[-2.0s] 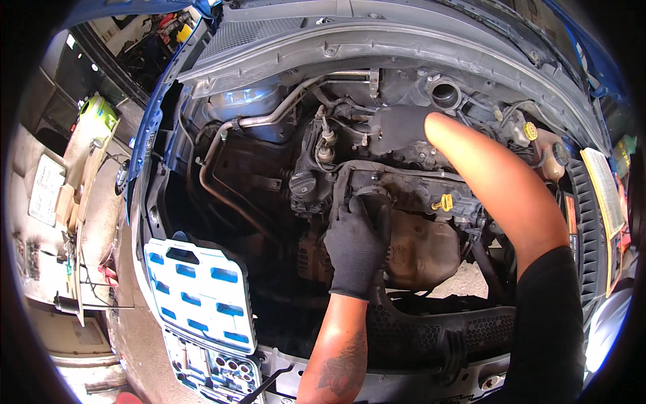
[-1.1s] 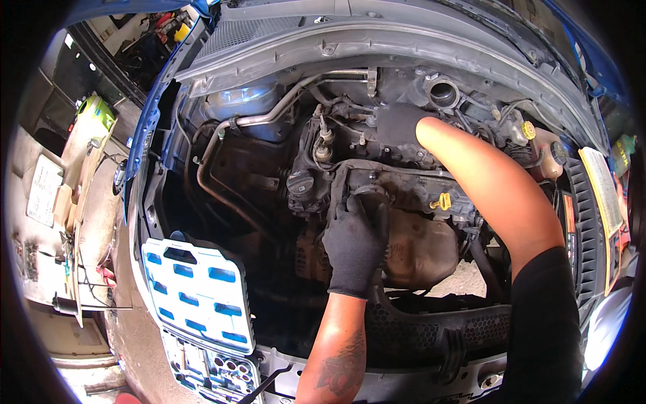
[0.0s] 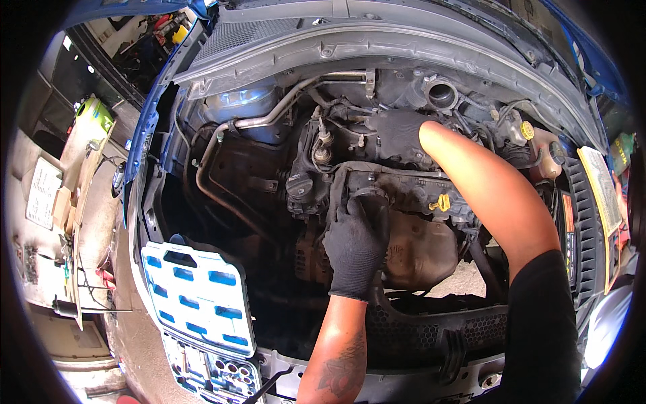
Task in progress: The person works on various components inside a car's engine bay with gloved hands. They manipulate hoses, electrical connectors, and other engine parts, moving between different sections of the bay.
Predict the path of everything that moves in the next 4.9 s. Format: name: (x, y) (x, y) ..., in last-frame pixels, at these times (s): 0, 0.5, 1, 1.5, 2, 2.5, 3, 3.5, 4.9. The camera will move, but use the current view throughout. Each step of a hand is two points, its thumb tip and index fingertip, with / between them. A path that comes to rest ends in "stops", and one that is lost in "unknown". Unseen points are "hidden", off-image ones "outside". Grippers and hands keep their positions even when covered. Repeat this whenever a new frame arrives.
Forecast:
left hand: (380, 212)/(356, 204) (381, 210)/(356, 206) (381, 214)/(356, 207) (382, 212)/(357, 205) (368, 217)/(357, 209) (385, 203)/(370, 188) (384, 191)/(371, 177) (381, 212)/(371, 195) (381, 216)/(358, 207)
right hand: (388, 144)/(390, 140) (384, 135)/(384, 133) (378, 141)/(383, 134) (375, 136)/(379, 132) (383, 134)/(383, 128) (384, 125)/(373, 124) unknown

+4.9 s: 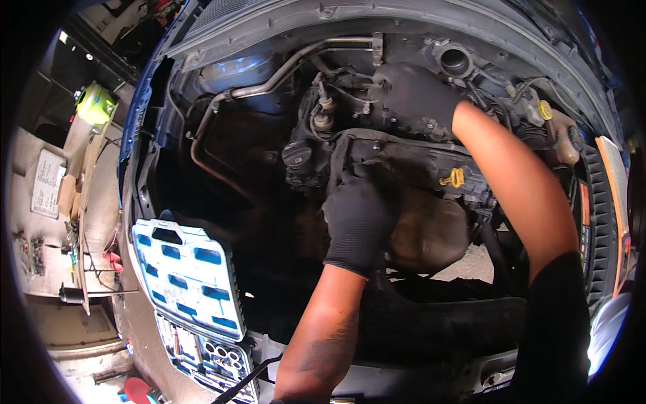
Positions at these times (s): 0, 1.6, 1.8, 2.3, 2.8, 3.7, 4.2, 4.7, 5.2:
left hand: (387, 189)/(361, 178) (391, 121)/(386, 111) (388, 106)/(375, 91) (397, 116)/(395, 112) (397, 121)/(382, 109) (392, 114)/(383, 110) (393, 111)/(390, 117) (382, 118)/(379, 118) (386, 115)/(374, 111)
right hand: (379, 91)/(382, 86) (449, 143)/(455, 145) stops

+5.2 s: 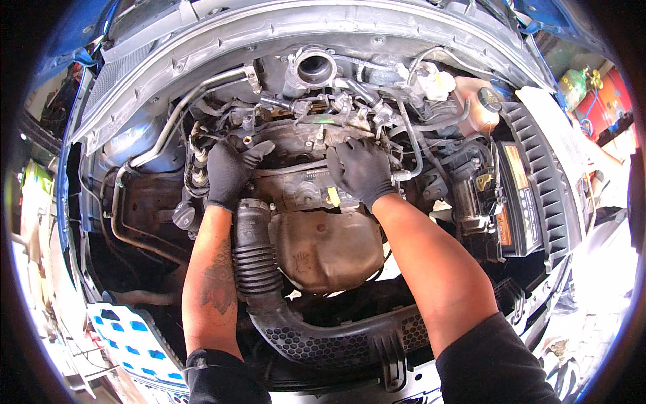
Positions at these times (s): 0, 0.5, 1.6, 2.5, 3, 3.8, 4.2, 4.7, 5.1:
metal socket extension tool: (247, 141) (250, 141) (253, 139) (252, 139) (254, 138) (168, 110) (182, 126) (193, 133) (198, 143)
left hand: (262, 148)/(251, 146) (264, 144)/(255, 138) (263, 146)/(257, 142) (267, 154)/(261, 149) (262, 155)/(255, 150) (184, 115)/(189, 116) (199, 128)/(199, 131) (206, 136)/(204, 139) (200, 124)/(195, 119)

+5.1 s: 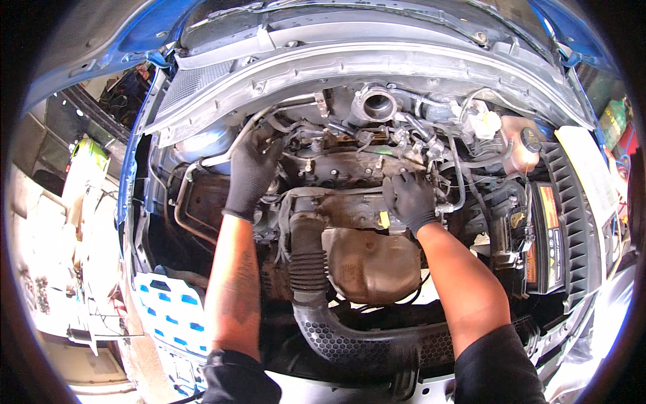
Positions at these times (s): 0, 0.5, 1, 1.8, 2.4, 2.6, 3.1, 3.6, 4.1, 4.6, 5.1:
metal socket extension tool: (272, 157) (279, 171) hidden hidden hidden hidden hidden hidden hidden hidden hidden
left hand: (276, 143)/(272, 137) (370, 253)/(355, 227) (409, 264)/(408, 243) (401, 276)/(400, 265) (402, 278)/(402, 265) (398, 281)/(399, 267) (401, 280)/(403, 269) (404, 283)/(400, 272) (406, 280)/(404, 269) stops
right hand: (392, 192)/(394, 180) (391, 180)/(393, 172) (268, 168)/(289, 171) (295, 168)/(299, 164) (290, 171)/(296, 167) (285, 168)/(287, 163) (293, 167)/(292, 160) (293, 167)/(298, 163) (285, 166)/(290, 162) stops

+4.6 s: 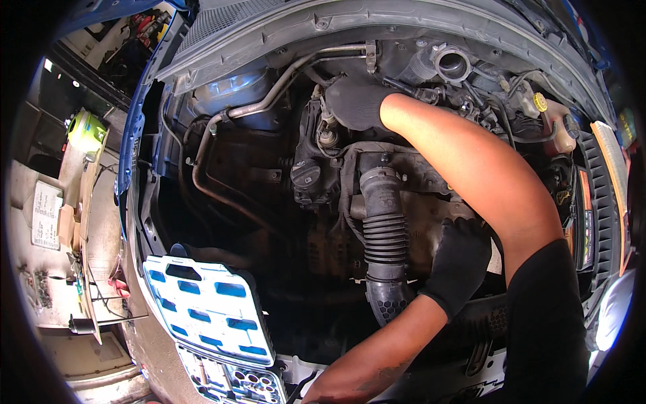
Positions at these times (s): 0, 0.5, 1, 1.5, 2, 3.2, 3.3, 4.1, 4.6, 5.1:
right hand: (345, 116)/(345, 112) (347, 117)/(345, 113) (335, 116)/(332, 112) (341, 118)/(342, 112) (340, 114)/(352, 111) (345, 120)/(348, 111) (341, 121)/(341, 112) (340, 114)/(349, 107) (338, 111)/(344, 106) (359, 110)/(357, 104)

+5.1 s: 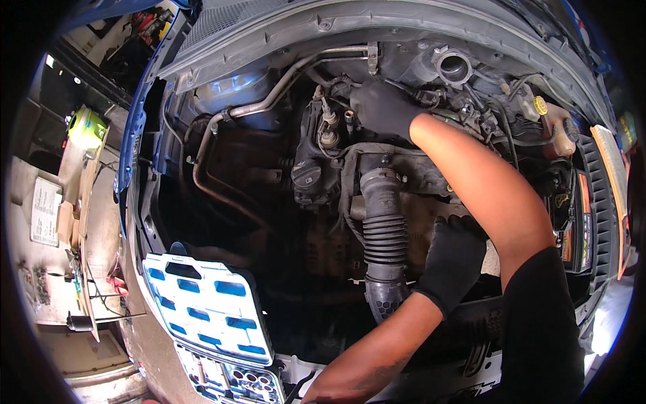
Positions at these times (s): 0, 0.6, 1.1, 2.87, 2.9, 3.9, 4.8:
metal socket extension tool: (349, 118) (349, 118) (349, 118) (342, 115) (343, 116) hidden (335, 121)
right hand: (360, 111)/(359, 105) (363, 118)/(363, 119) (355, 113)/(359, 110) (349, 110)/(353, 105) (348, 109)/(352, 104) (343, 112)/(345, 107) (344, 110)/(348, 108)

